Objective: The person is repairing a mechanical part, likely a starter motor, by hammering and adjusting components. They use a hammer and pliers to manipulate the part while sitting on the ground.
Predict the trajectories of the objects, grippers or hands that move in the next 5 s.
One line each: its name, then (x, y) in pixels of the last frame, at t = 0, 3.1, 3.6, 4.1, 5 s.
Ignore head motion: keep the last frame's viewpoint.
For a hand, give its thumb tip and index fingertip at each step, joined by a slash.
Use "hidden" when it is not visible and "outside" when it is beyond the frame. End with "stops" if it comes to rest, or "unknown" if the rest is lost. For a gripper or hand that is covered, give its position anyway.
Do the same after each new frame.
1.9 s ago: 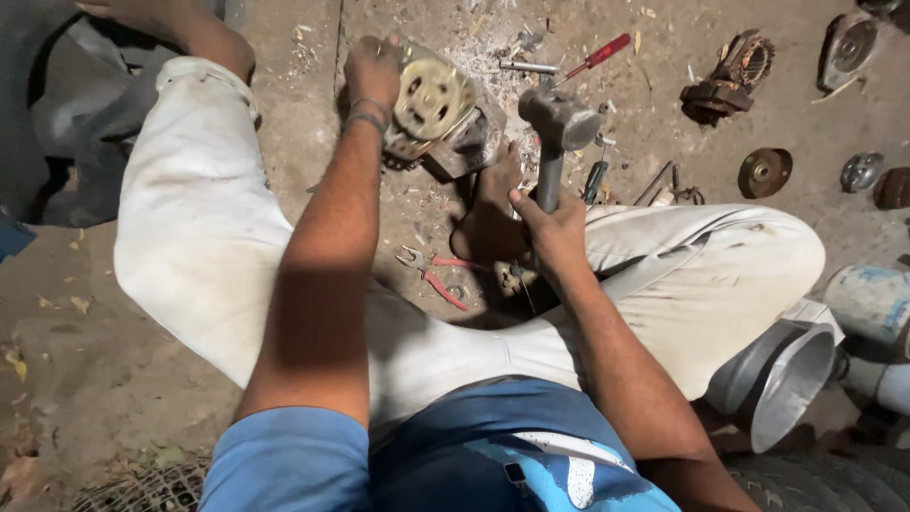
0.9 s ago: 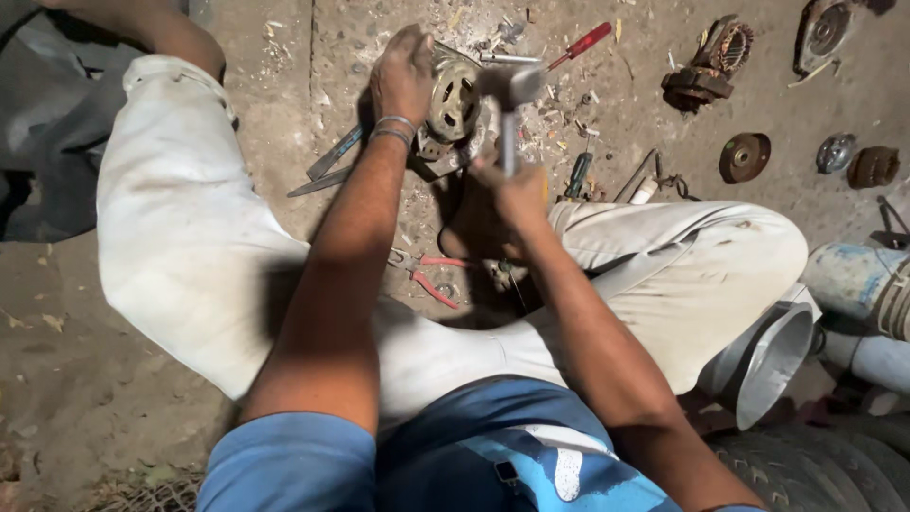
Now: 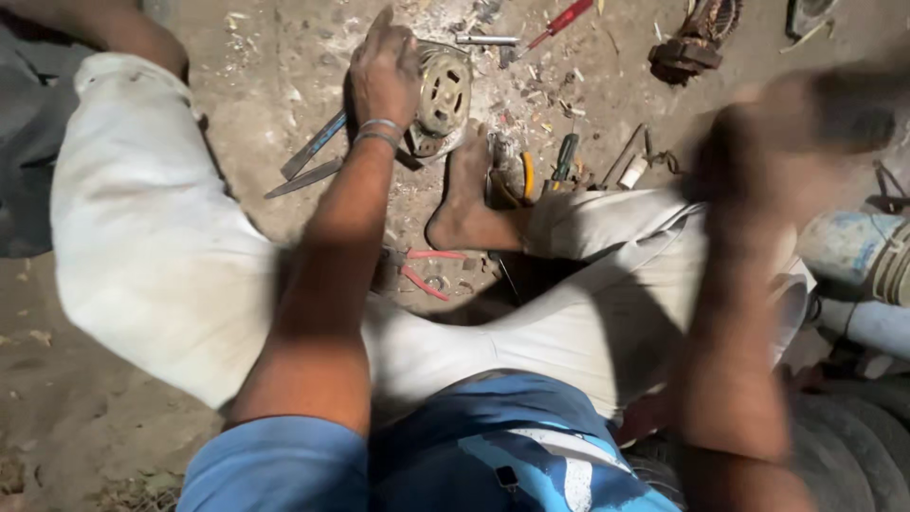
steel hammer: (846, 114) hidden hidden (501, 75) (510, 106)
right hand: (701, 115)/(706, 135) (654, 155)/(660, 165) (736, 141)/(743, 151) (473, 156)/(484, 172) (473, 159)/(473, 164)

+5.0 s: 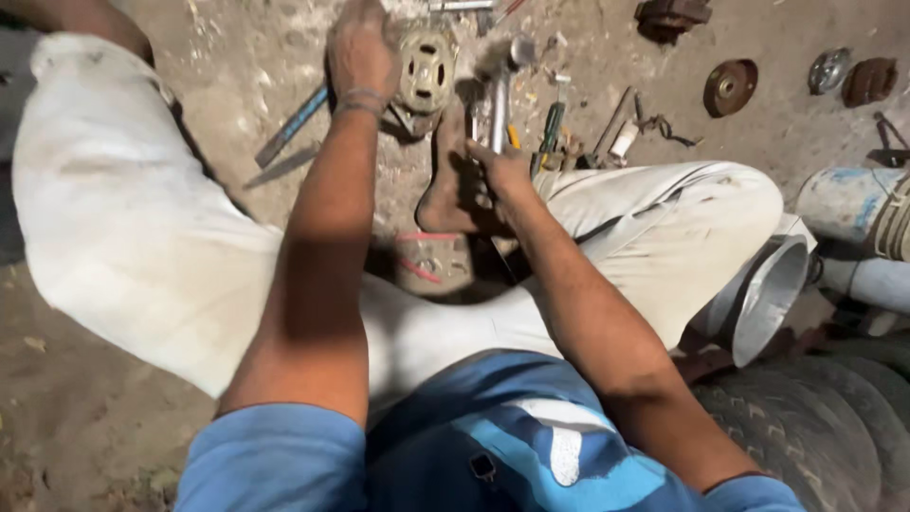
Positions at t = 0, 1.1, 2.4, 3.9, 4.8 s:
steel hammer: (502, 82) hidden (637, 181) stops
metal motor housing: (422, 71) (466, 65) hidden hidden hidden
rusty rotor with white fins and shaft: hidden hidden (433, 74) (431, 127) (449, 161)
left hand: (392, 1)/outside (506, 128)/(514, 98) outside (448, 162)/(421, 101) (466, 211)/(443, 119)
right hand: (464, 142)/(464, 147) (496, 105)/(472, 89) outside (506, 146)/(506, 93) (527, 138)/(508, 134)

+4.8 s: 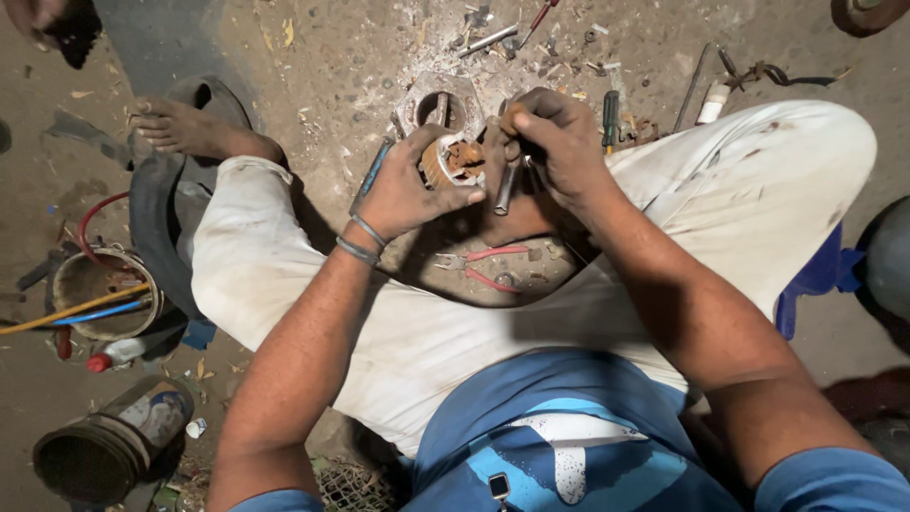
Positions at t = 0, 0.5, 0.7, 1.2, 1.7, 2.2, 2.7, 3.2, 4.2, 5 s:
rusty rotor with white fins and shaft: (455, 161) (448, 152) (456, 152) (459, 155) (461, 155) (459, 156) (462, 149) (465, 151) (397, 112) (361, 88)
left hand: (482, 200)/(451, 128) (458, 185)/(440, 113) (464, 189)/(444, 113) (465, 192)/(450, 115) (470, 190)/(456, 116) (470, 190)/(456, 118) (476, 183)/(456, 113) (479, 187)/(456, 114) (416, 120)/(396, 92) (363, 111)/(360, 53)
right hand: (518, 121)/(508, 122) (480, 165)/(475, 154) (483, 162)/(478, 151) (476, 176)/(476, 138) (477, 178)/(482, 142) (475, 178)/(483, 140) (486, 167)/(487, 129) (488, 166)/(488, 130) (546, 107)/(551, 107) (478, 263)/(479, 249)

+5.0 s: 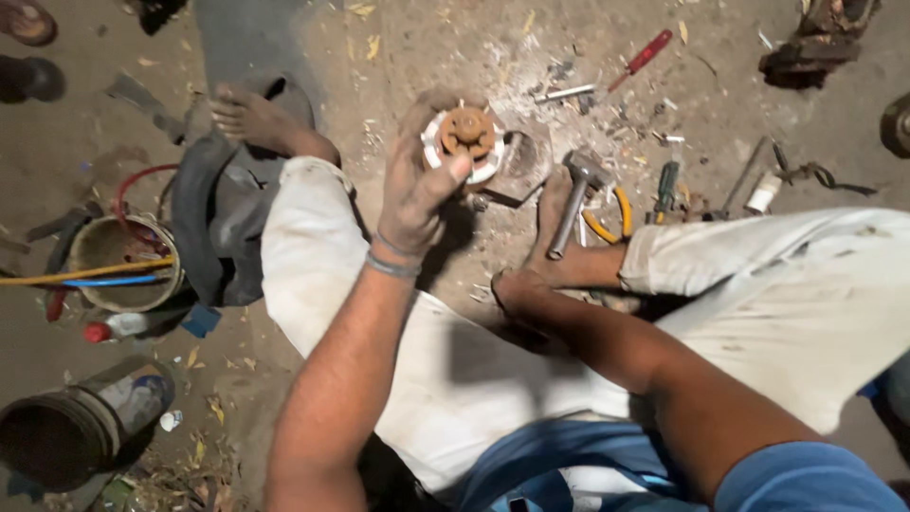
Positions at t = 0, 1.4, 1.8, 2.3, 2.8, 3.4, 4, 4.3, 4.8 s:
rusty rotor with white fins and shaft: (464, 141) (466, 156) (478, 169) (494, 171) (488, 182) (435, 200) (433, 220) (434, 211) (458, 186)
red-handled pliers: hidden (561, 204) (561, 208) (563, 219) (545, 265) (517, 257) (514, 265) (520, 247) (588, 206)
left hand: (464, 163)/(464, 106) (476, 180)/(474, 119) (491, 193)/(488, 140) (500, 174)/(507, 147) (463, 150)/(510, 158) (432, 153)/(446, 157) (439, 165)/(450, 194) (450, 156)/(423, 188) (439, 125)/(457, 161)
right hand: (499, 307)/(501, 293) (572, 253)/(565, 225) (587, 255)/(584, 232) (577, 256)/(577, 249) (578, 298)/(528, 290) (539, 297)/(538, 279) (527, 307)/(538, 289) (544, 279)/(548, 258) (579, 245)/(573, 233)

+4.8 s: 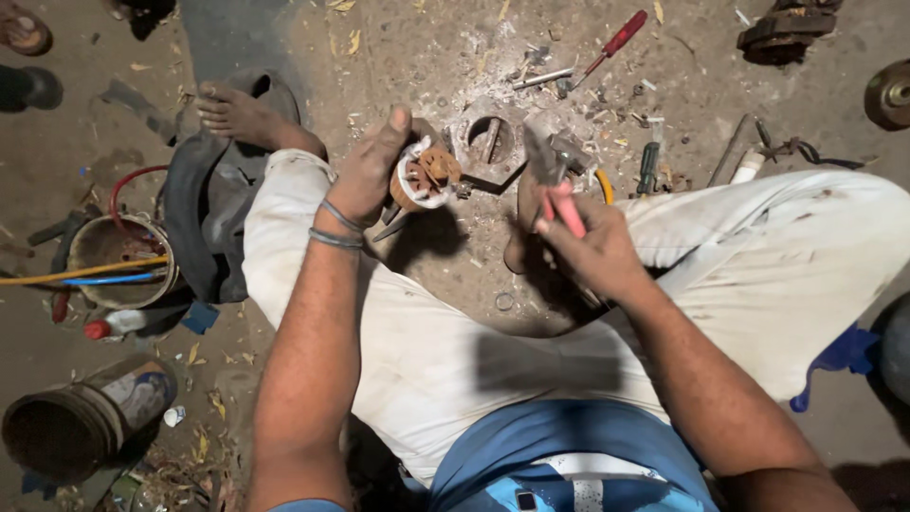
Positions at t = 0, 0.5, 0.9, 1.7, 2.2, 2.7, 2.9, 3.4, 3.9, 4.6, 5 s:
rusty rotor with white fins and shaft: (427, 174) (425, 194) (427, 209) (459, 144) (483, 123) (442, 111) (448, 113) (444, 110) (425, 116) (434, 129) (444, 128)
red-handled pliers: (555, 189) (508, 237) (503, 243) (518, 211) (559, 187) (664, 124) (579, 140) (514, 223) (515, 172) (518, 147) (518, 149)
left hand: (403, 115)/(426, 150) (422, 148)/(440, 167) (448, 168)/(442, 176) (453, 96)/(472, 106) (501, 142)/(496, 101) (397, 65)/(450, 88) (399, 67)/(454, 91) (394, 68)/(458, 96) (376, 76)/(426, 86) (414, 80)/(438, 101) (432, 82)/(433, 105)
right hand: (546, 227)/(542, 216) (523, 277)/(517, 269) (514, 279)/(513, 264) (526, 240)/(511, 235) (552, 180)/(545, 176) (640, 152)/(637, 114) (577, 174)/(564, 150) (510, 232)/(516, 237) (514, 212)/(510, 212) (536, 193)/(540, 159) (535, 193)/(537, 161)

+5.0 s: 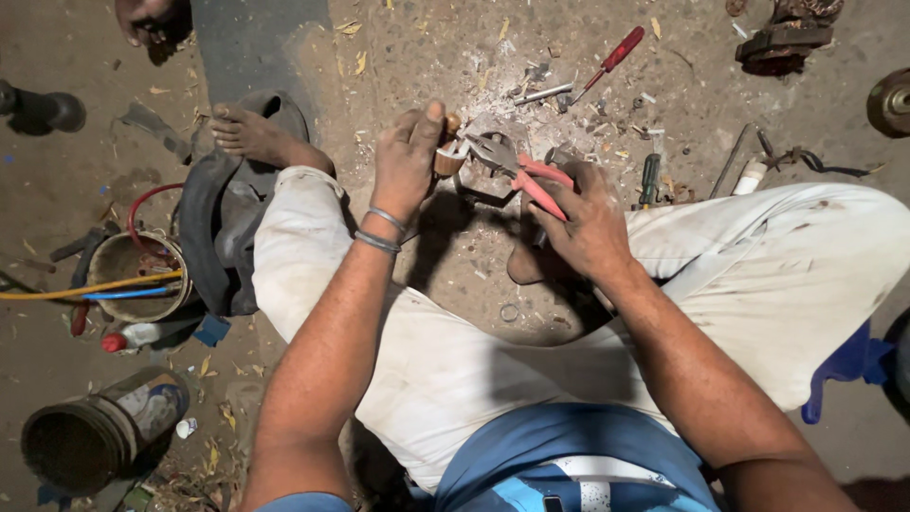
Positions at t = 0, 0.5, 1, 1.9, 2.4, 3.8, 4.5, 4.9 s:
rusty rotor with white fins and shaft: (448, 152) (442, 165) (451, 150) (458, 121) (509, 185) (498, 154) (487, 153) (487, 153)
red-handled pliers: (520, 171) (520, 189) (521, 186) (506, 284) stops
left hand: (437, 110)/(437, 130) (430, 125)/(438, 140) (432, 122)/(454, 125) (438, 113)/(448, 114) (524, 205)/(497, 166) (420, 120)/(409, 104) (412, 120)/(402, 95) (249, 133)/(234, 105)
right hand: (537, 213)/(538, 182) (535, 232)/(531, 193) (533, 228)/(540, 216) (521, 231)/(526, 214) (517, 237)/(538, 178) (492, 166)/(507, 169) (804, 143)/(626, 92) (578, 272)/(574, 221)

